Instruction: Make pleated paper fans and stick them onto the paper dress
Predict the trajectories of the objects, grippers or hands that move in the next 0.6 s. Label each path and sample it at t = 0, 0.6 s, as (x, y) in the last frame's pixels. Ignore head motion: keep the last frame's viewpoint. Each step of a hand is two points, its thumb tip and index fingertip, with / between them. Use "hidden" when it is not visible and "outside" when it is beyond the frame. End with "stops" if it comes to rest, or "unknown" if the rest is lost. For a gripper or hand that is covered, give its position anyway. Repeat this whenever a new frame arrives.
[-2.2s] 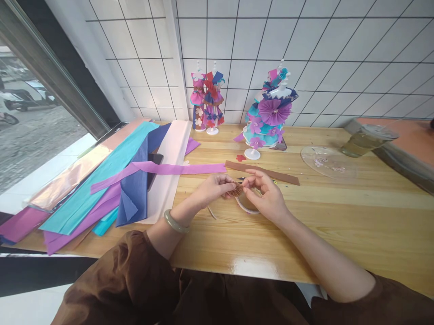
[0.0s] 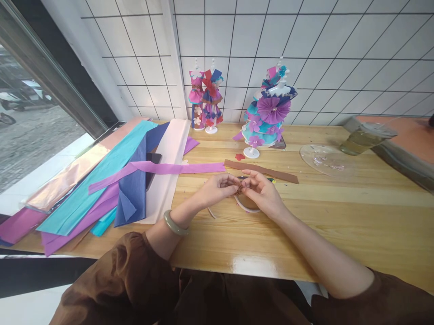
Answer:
left hand: (240, 189)/(243, 186) (237, 183)/(234, 183)

